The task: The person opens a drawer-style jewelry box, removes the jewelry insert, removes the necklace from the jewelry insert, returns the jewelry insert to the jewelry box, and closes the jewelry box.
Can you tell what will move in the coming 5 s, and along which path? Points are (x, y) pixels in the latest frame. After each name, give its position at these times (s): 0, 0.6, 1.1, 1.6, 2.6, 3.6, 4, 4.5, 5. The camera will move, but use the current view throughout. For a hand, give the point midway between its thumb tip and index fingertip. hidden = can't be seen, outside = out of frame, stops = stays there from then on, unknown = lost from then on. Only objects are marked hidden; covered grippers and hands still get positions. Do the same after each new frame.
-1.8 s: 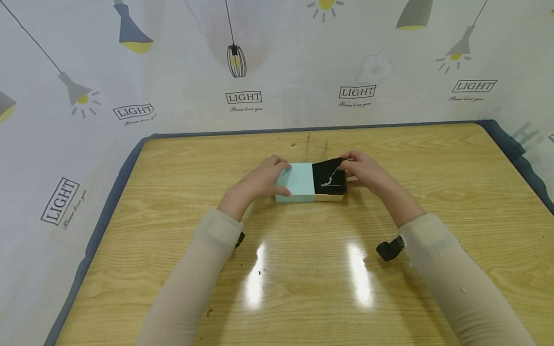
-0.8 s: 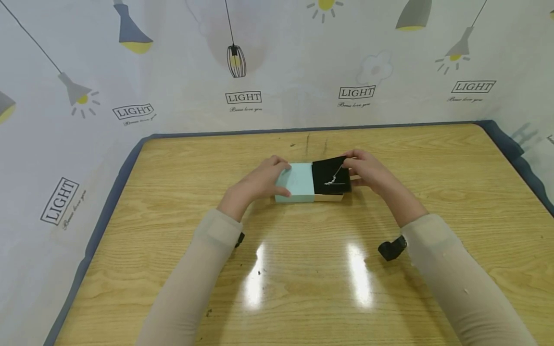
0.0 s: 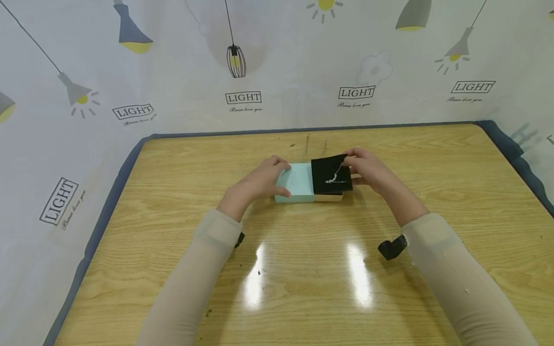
black foam jewelry insert: (332, 175) (331, 173) (331, 171) (331, 170) (328, 169) (326, 169) (325, 169) (323, 174) (321, 180)
left hand: (291, 180) (291, 180) (291, 180) (291, 180) (291, 180) (295, 184) (295, 180) (301, 161) (310, 169)
right hand: (340, 158) (338, 157) (336, 156) (336, 153) (331, 151) (327, 151) (325, 151) (319, 155) (314, 159)

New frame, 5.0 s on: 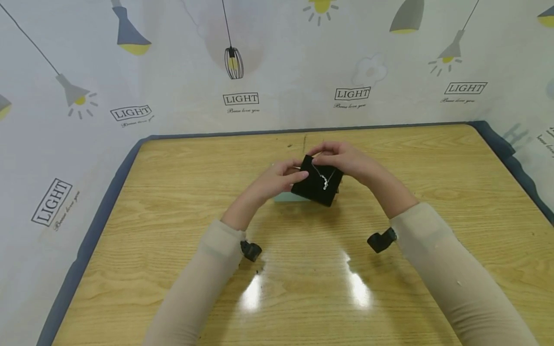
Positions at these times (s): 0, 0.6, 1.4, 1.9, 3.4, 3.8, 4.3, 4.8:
black foam jewelry insert: (318, 180) (318, 183) (317, 177) (316, 173) (314, 164) (311, 164) stops
silver pendant necklace: (325, 182) (325, 183) (325, 176) (323, 171) (321, 163) (318, 163) stops
left hand: (307, 169) (309, 176) (309, 169) (307, 166) (304, 158) (301, 159) stops
right hand: (311, 158) (309, 162) (315, 155) (319, 149) (324, 139) (323, 139) (316, 136) (305, 139)

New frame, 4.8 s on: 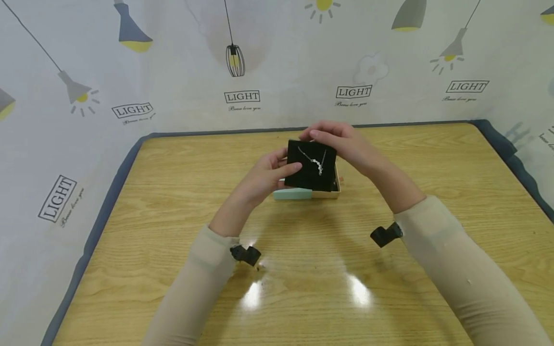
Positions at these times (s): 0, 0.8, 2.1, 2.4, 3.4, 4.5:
black foam jewelry insert: (311, 165) (309, 167) (301, 160) (301, 161) (298, 161) (304, 160)
silver pendant necklace: (318, 164) (316, 167) (304, 157) (304, 157) (295, 157) (301, 166)
right hand: (306, 137) (299, 146) (305, 156) (307, 155) (296, 163) (302, 146)

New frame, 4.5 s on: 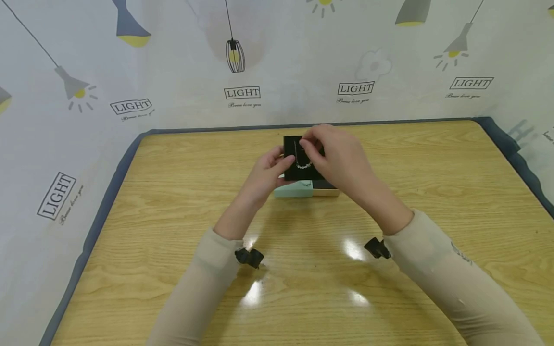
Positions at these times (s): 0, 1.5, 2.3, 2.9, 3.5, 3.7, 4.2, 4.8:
black foam jewelry insert: (305, 159) (307, 160) (307, 160) (308, 162) (308, 163) (308, 164) (308, 167) (309, 170)
silver pendant necklace: (302, 164) (310, 165) (311, 164) (312, 164) (313, 164) (314, 164) (321, 168) (325, 173)
right hand: (303, 145) (306, 151) (309, 153) (311, 154) (314, 153) (314, 153) (313, 150) (310, 156)

